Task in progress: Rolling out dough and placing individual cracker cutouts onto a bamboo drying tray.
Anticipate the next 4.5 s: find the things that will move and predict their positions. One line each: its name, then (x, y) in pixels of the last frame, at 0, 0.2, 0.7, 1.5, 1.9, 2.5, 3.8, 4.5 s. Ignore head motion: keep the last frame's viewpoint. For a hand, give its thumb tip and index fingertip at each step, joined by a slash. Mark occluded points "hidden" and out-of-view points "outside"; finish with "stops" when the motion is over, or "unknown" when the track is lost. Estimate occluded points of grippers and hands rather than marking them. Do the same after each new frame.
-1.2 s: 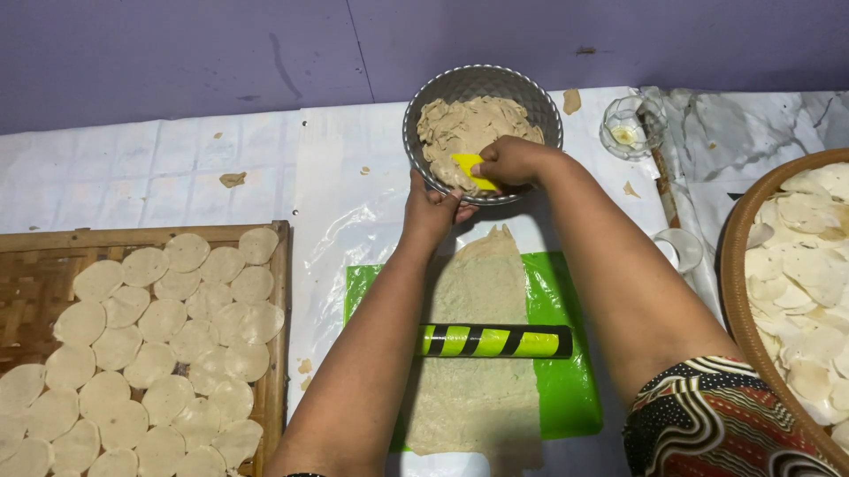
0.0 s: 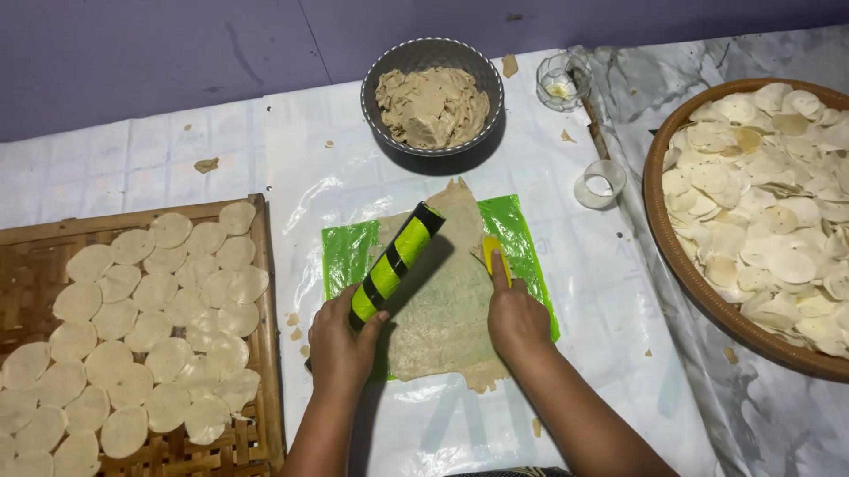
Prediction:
yellow spatula: (496, 261) (495, 263) (502, 277) (485, 252) (614, 301) (615, 328) stops
green and black striped rolling pin: (382, 281) (384, 282) (391, 276) (391, 270) (435, 266) (458, 270) (459, 292) (456, 286)
left hand: (385, 316)/(357, 288) (386, 318)/(359, 289) (394, 314)/(366, 288) (393, 312)/(366, 285) (433, 293)/(421, 255) (462, 275)/(453, 246) (464, 299)/(449, 264) (448, 276)/(435, 246)
right hand: (503, 295)/(501, 254) (496, 293)/(499, 254) (505, 308)/(507, 272) (492, 276)/(484, 257) (621, 329)/(632, 309) (500, 265)/(514, 237) (502, 291)/(515, 260) (497, 260)/(506, 231)

